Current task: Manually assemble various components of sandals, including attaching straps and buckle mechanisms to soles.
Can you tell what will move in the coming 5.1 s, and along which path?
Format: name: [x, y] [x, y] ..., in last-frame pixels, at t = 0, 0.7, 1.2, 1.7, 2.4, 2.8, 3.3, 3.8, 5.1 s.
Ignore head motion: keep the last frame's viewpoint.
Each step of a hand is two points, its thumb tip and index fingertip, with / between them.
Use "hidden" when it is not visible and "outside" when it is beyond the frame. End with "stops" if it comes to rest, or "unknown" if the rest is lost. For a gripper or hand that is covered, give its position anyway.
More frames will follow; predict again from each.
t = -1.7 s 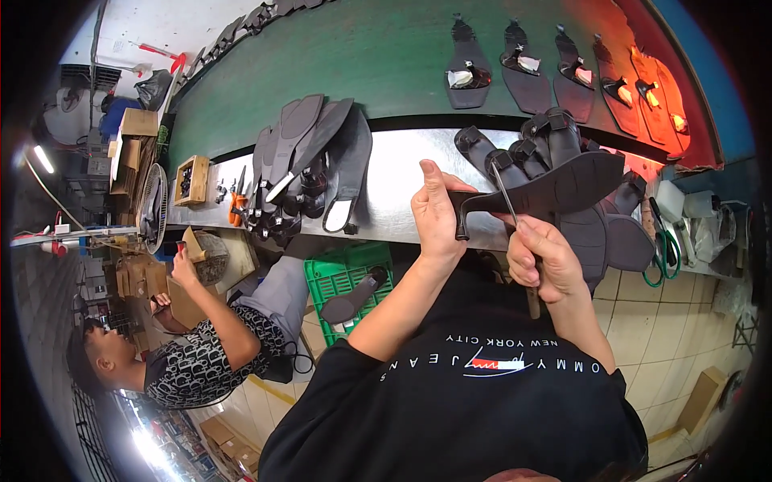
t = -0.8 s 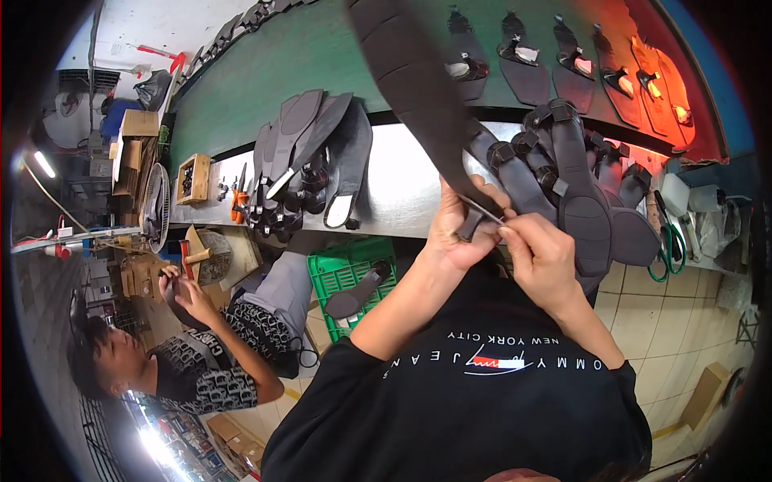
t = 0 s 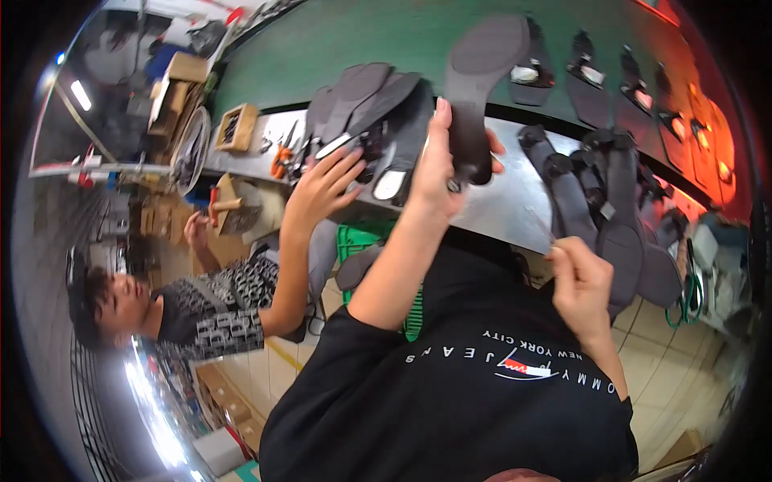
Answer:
thin metal awl with wooden handle: [555, 251] [587, 231] [554, 232] [573, 233] [571, 204] [567, 183] [575, 180] [540, 238] [544, 248]
black heeled sandal sole: [470, 99] [341, 129] [341, 129] hidden hidden hidden hidden hidden hidden
black heeled sandal sole: [358, 268] [358, 268] [379, 258] [373, 270] [509, 224] [501, 237] [527, 247] [528, 259] [534, 261]
black heeled sandal sole: hidden [386, 267] [394, 267] [392, 275] [558, 183] [574, 183] stops
left hand: [434, 100]/[481, 128] [335, 182]/[330, 178] [382, 284]/[363, 255] [386, 291]/[370, 283] [494, 195]/[498, 201] [500, 222]/[484, 159] [547, 245]/[535, 188] [551, 259]/[546, 223] [548, 280]/[545, 246]
right hand: [556, 249]/[554, 257] [584, 239]/[579, 250] [556, 242]/[551, 252] [570, 241]/[567, 244] [557, 207]/[580, 175] [547, 208]/[565, 152] [554, 183]/[539, 179] [549, 245]/[548, 189] [552, 249]/[541, 214]

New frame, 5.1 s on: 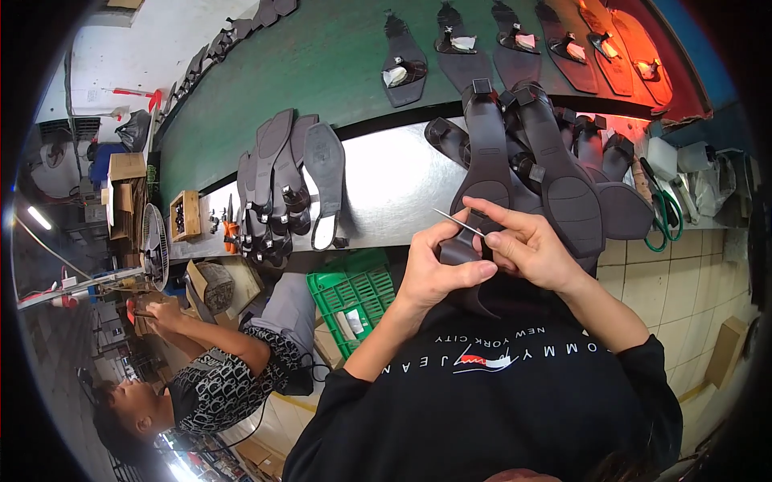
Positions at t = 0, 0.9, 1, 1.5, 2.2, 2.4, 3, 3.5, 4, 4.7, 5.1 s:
thin metal awl with wooden handle: [482, 236] [561, 163] [523, 100] [459, 119] [488, 221] [479, 246] [473, 244] [485, 216] [486, 221] [483, 215] [483, 208]
black heeled sandal sole: [463, 259] [265, 168] [270, 160] [324, 171] stops
black heeled sandal sole: [487, 154] [487, 154] [487, 154] [456, 199] [443, 271] [453, 276] [458, 284] [432, 271] [346, 280] [279, 252] [264, 245]
left hand: [494, 268]/[484, 234] [203, 208]/[195, 207] [229, 208]/[221, 215] [408, 228]/[328, 150] [459, 241]/[467, 203] [467, 249]/[477, 213] [474, 258]/[469, 223] [438, 247]/[434, 195] [285, 241]/[270, 221] [230, 257]/[224, 257] [221, 253]/[216, 253]
right hand: [491, 234]/[468, 204] [554, 141]/[532, 104] [522, 128]/[514, 89] [457, 140]/[454, 118] [498, 220]/[477, 182] [489, 255]/[473, 203] [477, 248]/[459, 210] [480, 212]/[457, 182] [461, 197]/[442, 193] [461, 192]/[449, 193] [463, 186]/[450, 187]

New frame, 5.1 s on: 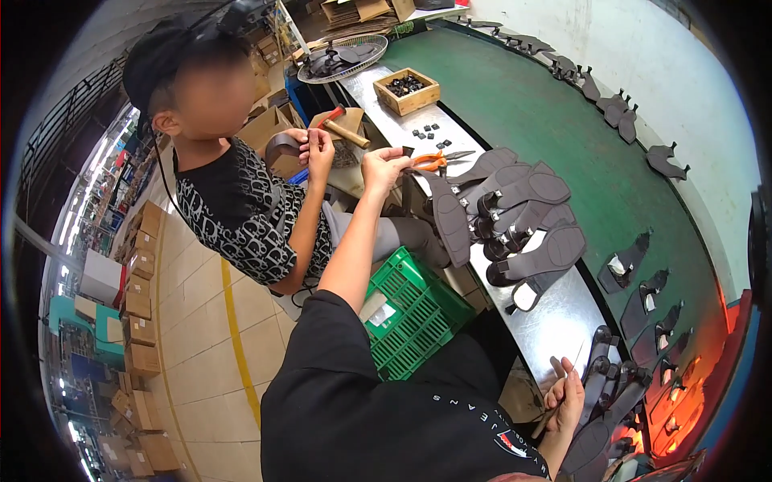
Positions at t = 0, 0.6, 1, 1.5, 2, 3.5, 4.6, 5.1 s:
thin metal awl with wooden handle: [562, 392] [561, 393] [559, 396] [550, 401] [571, 366] stops
black heeled sandal sole: [444, 211] [423, 189] [421, 185] [398, 164] [547, 204] stops
black heeled sandal sole with loose flap: [624, 263] [624, 263] [624, 263] [624, 263] [624, 263] [585, 411] [568, 407] [568, 411]
left hand: [413, 160]/[405, 152] [415, 132]/[416, 121] [412, 132]/[410, 121] [391, 114]/[390, 104] [576, 225]/[551, 168] [576, 375]/[587, 369] [557, 388]/[576, 372] [565, 390]/[582, 378]
right hand: [573, 372]/[564, 360] [572, 374]/[563, 363] [571, 374]/[561, 363] [565, 374]/[554, 363] [570, 373]/[573, 360] [586, 445]/[604, 445] [567, 439]/[593, 409] [571, 436]/[593, 418]

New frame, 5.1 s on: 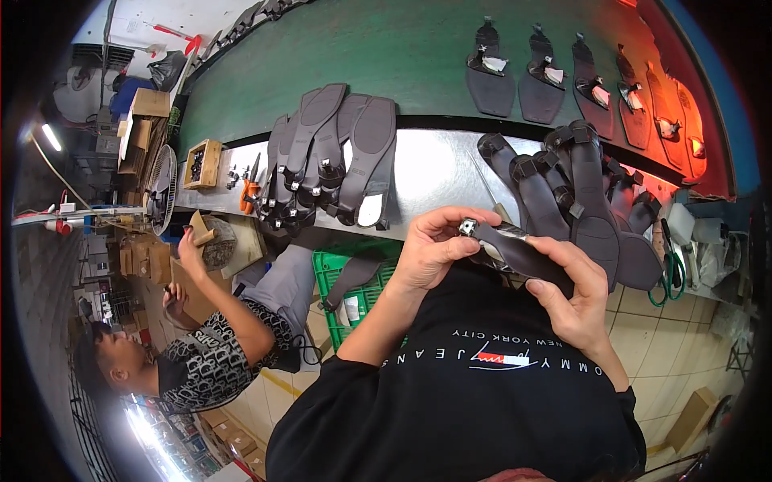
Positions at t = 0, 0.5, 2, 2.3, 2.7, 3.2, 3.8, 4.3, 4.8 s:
black heeled sandal sole with loose flap: [516, 253] [511, 255] [498, 266] [507, 261] [500, 258] [500, 259] [506, 254] [498, 260] [496, 262]
left hand: [473, 247]/[480, 218] [471, 252]/[479, 227] [463, 266]/[488, 249] [475, 262]/[498, 228] [477, 259]/[501, 226] [481, 260]/[498, 224] [481, 247]/[499, 215] [477, 241]/[497, 235] [492, 251]/[498, 242]
right hand: [534, 283]/[536, 244] [528, 285]/[528, 246] [517, 288]/[515, 252] [522, 275]/[522, 240] [521, 270]/[517, 261] [517, 282]/[511, 267] [511, 285]/[514, 268] [516, 268]/[529, 262] [514, 267]/[528, 262]

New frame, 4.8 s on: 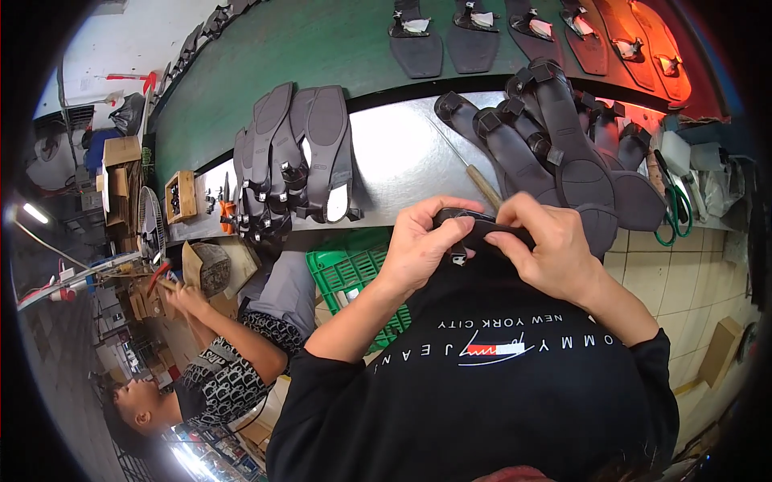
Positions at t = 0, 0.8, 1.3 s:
black heeled sandal sole with loose flap: [479, 229] [378, 114] [376, 134]
left hand: [470, 219]/[476, 208] [331, 194]/[351, 174] [351, 187]/[370, 170]
right hand: [497, 233]/[510, 224] [494, 152]/[491, 137] [481, 202]/[460, 181]

